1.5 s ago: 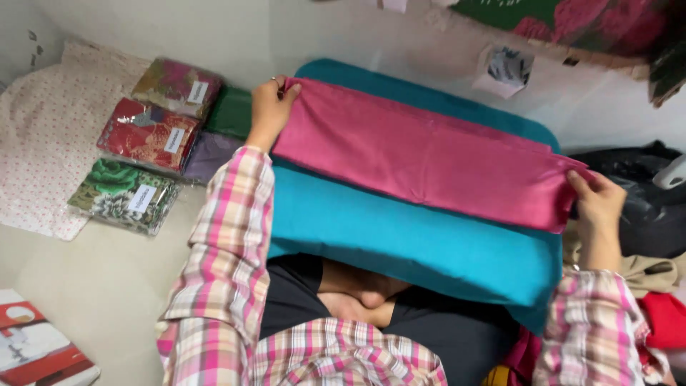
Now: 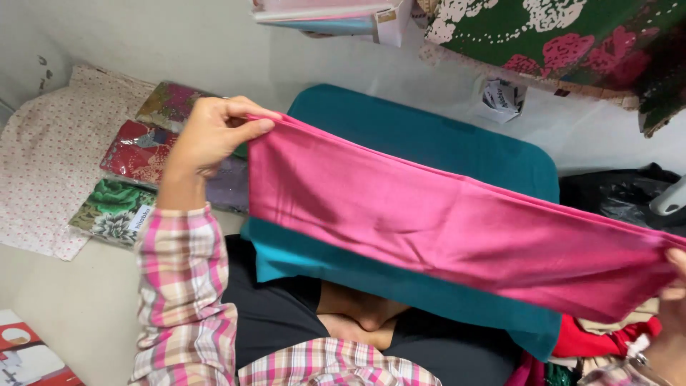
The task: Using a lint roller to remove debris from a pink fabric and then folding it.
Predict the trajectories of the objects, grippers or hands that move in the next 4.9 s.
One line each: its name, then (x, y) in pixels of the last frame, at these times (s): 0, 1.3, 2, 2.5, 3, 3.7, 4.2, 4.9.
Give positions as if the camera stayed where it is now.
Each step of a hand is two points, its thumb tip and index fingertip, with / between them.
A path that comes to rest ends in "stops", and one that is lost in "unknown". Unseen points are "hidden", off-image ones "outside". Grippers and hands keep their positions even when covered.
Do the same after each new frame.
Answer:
pink satin fabric: (445, 228) (421, 224) stops
white lint roller with gray handle: (674, 194) hidden (325, 166) (330, 198) (331, 229) (336, 229) (340, 198) (379, 231)
left hand: (273, 124)/(278, 116) (324, 168)/(324, 147) (289, 161)/(291, 134) (287, 164)/(294, 133) (290, 161)/(309, 138) (294, 165)/(315, 142) (300, 163)/(320, 145) (345, 181)/(335, 153)
right hand: (669, 274)/(674, 251) (611, 225)/(622, 198) (338, 192)/(336, 165) (339, 231)/(342, 199) (336, 266)/(338, 230) (339, 267)/(341, 230) (337, 231)/(344, 198) (373, 266)/(386, 232)

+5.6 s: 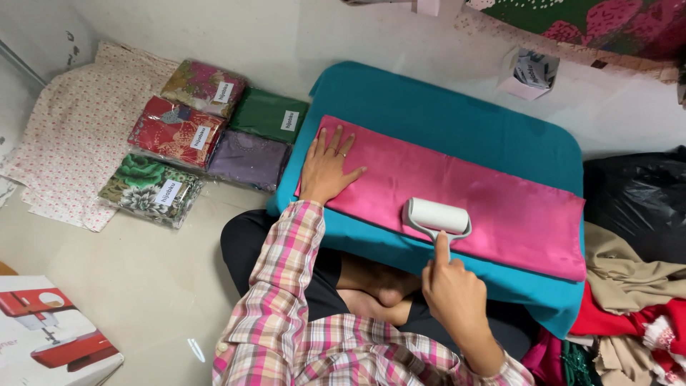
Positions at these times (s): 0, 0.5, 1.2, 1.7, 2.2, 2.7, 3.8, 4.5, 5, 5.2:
white lint roller with gray handle: (439, 229) (471, 206) (514, 230) (563, 209) (556, 246) (551, 264) (532, 204) (429, 189) (365, 145) (365, 197)
left hand: (365, 169)/(352, 136) (365, 171)/(352, 135) (365, 168)/(350, 134) (365, 169)/(350, 134) (365, 169)/(351, 134) (364, 169)/(350, 135) (362, 170)/(349, 136) (349, 149)/(346, 132) (329, 144)/(335, 123) (334, 145)/(346, 127)
right hand: (431, 265)/(443, 234) (461, 234)/(473, 211) (503, 259)/(521, 233) (551, 233)/(569, 211) (542, 274)/(563, 250) (537, 294)/(557, 269) (521, 228)/(533, 210) (418, 217)/(427, 196) (358, 178)/(367, 149) (362, 241)/(368, 204)

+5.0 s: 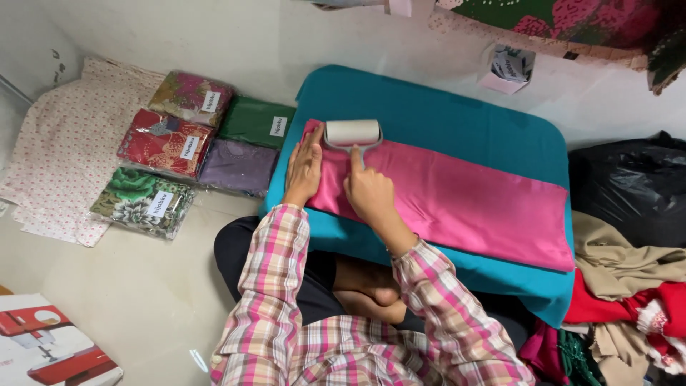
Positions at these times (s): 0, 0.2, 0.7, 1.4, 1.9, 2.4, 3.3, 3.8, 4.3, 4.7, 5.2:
pink satin fabric: (432, 197) (432, 197) (432, 197) (432, 197) (432, 197) (432, 197) (425, 193) (435, 165) (431, 182) stops
white lint roller with gray handle: (354, 145) (356, 196) (450, 254) (538, 262) (609, 164) outside outside outside outside (673, 109) (330, 139)
left hand: (317, 145)/(323, 124) (322, 145)/(334, 127) (353, 166)/(340, 135) (350, 168)/(338, 137) (348, 168)/(336, 136) (346, 167)/(334, 135) (303, 123)/(312, 125) (291, 176)/(295, 176) (333, 177)/(324, 150) (331, 173)/(320, 147) (322, 167)/(297, 138)
right hand: (348, 178)/(356, 148) (354, 240)/(359, 202) (449, 298)/(457, 260) (535, 295)/(546, 265) (604, 204)/(627, 176) outside (556, 191)/(563, 188) (577, 244)/(571, 226) outside (643, 163)/outside (341, 179)/(338, 146)

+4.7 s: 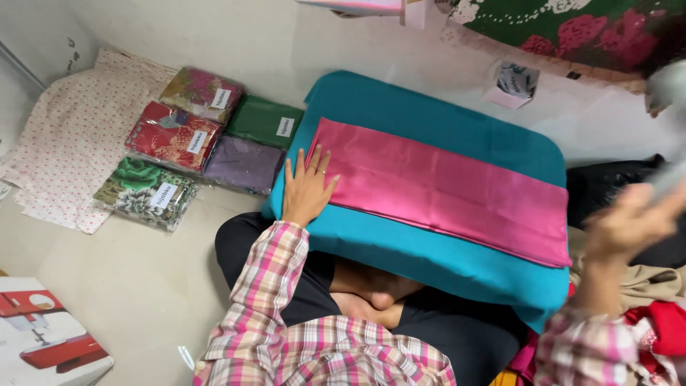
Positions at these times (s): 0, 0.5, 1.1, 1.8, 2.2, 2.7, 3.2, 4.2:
white lint roller with gray handle: (672, 134) (341, 143) (347, 140) (361, 139) (371, 182) (405, 222) (441, 204) (514, 190)
left hand: (338, 177)/(329, 151) (331, 170)/(309, 141) (332, 173)/(307, 140) (326, 166)/(316, 140) (334, 174)/(327, 151) (337, 177)/(324, 152) (336, 177)/(324, 153) (346, 186)/(324, 153)
right hand: (642, 183)/outside (349, 183)/(348, 150) (336, 175)/(351, 148) (360, 170)/(366, 148) (371, 219)/(377, 189) (409, 265)/(415, 228) (436, 242)/(447, 212) (505, 218)/(518, 195)

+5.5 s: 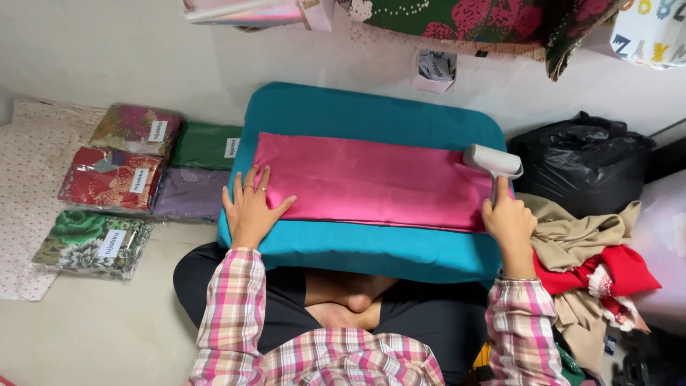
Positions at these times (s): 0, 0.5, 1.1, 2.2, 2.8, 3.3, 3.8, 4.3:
white lint roller with gray handle: (494, 173) (498, 222) (511, 224) (323, 193) (394, 205) (474, 219) (496, 216) (496, 207)
left hand: (294, 198)/(268, 168) (313, 203)/(301, 176) (341, 197)/(342, 198) (277, 141)/(269, 138) (272, 142)/(270, 136) (268, 143)/(270, 140) (266, 145)/(269, 142) (268, 143)/(267, 136)
right hand: (487, 200)/(501, 177) (494, 256)/(509, 227) (517, 264)/(527, 231) (333, 229)/(329, 197) (402, 241)/(402, 210) (473, 248)/(481, 224) (491, 244)/(503, 221) (487, 237)/(505, 211)

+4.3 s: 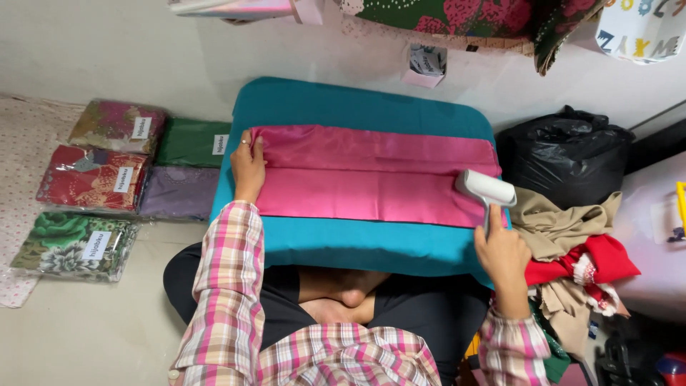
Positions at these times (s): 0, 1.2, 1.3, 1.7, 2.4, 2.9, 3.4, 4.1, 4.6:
white lint roller with gray handle: (487, 199) (472, 236) (481, 238) (565, 254) (557, 249) (469, 202) (309, 156) (304, 152) (294, 151)
left hand: (259, 137)/(257, 131) (407, 167)/(396, 153) (415, 163)/(413, 153) (449, 206)/(464, 193) (442, 221)/(450, 215) (351, 210)/(352, 214) (276, 157)/(265, 141) (268, 158)/(257, 136) (268, 165)/(252, 133)
right hand: (479, 229)/(495, 203) (479, 275)/(485, 243) (492, 279)/(498, 247) (560, 298)/(579, 271) (553, 290)/(572, 263) (477, 245)/(485, 211) (327, 188)/(321, 158) (307, 184)/(312, 157) (302, 183)/(302, 156)

